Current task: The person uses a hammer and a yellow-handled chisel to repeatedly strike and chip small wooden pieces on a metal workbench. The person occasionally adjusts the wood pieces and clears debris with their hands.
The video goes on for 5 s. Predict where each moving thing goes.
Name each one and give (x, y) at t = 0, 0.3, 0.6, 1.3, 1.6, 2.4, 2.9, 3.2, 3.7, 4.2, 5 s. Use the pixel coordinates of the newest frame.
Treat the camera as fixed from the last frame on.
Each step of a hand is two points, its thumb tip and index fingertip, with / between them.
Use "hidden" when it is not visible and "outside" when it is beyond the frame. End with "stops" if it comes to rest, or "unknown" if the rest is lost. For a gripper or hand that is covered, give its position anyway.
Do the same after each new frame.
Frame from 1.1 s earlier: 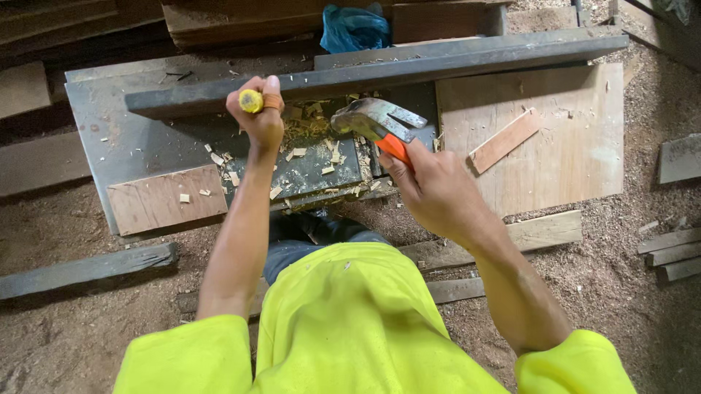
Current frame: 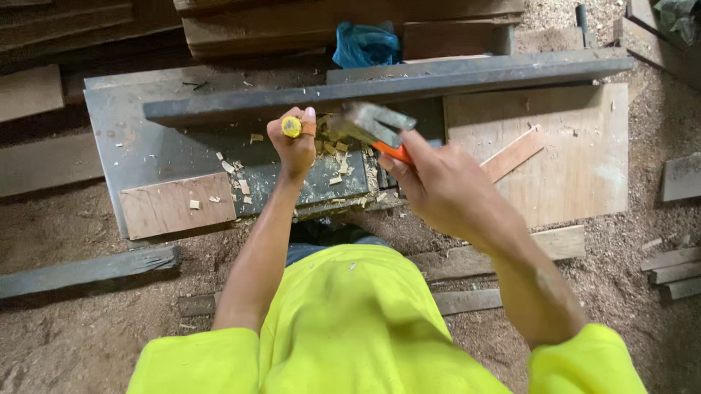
yellow-handled chisel: (291, 127) (301, 132) (300, 131) (307, 132) (313, 129) (331, 125) (295, 122) (314, 120) (332, 130) (336, 135) (323, 124)
orange-handled claw hammer: (386, 142) (336, 143) (351, 130) (351, 141) (358, 143) (373, 138) (417, 193) (407, 167) (393, 133) (380, 125) (378, 129)
left hand: (308, 108)/(303, 132) (320, 113)/(317, 134) (321, 118)/(322, 124) (327, 129)/(331, 129) (330, 123)/(332, 130) (347, 123)/(347, 129) (321, 108)/(318, 131) (336, 107)/(330, 130) (350, 122)/(352, 127) (354, 131)/(353, 129) (339, 117)/(331, 131)
right hand: (389, 162)/(400, 160) (338, 149)/(354, 144) (343, 153)/(352, 146) (359, 167)/(372, 160) (358, 159)/(373, 153) (376, 163)/(384, 162) (410, 201)/(413, 209) (403, 180)/(406, 188) (384, 145)/(387, 141) (382, 146)/(389, 139) (383, 148)/(390, 150)

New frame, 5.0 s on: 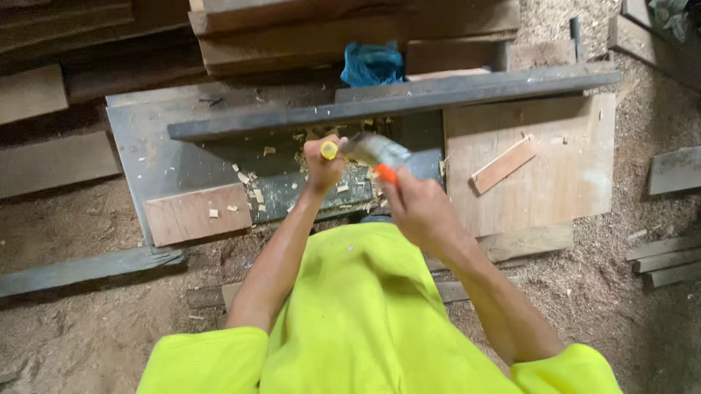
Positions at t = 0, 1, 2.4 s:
yellow-handled chisel: (329, 150) (292, 172) (323, 136)
orange-handled claw hammer: (382, 166) (386, 205) (416, 169)
left hand: (344, 143)/(337, 157) (308, 153)/(308, 173) (343, 120)/(335, 140)
right hand: (386, 185)/(392, 185) (385, 213)/(392, 221) (410, 179)/(410, 183)

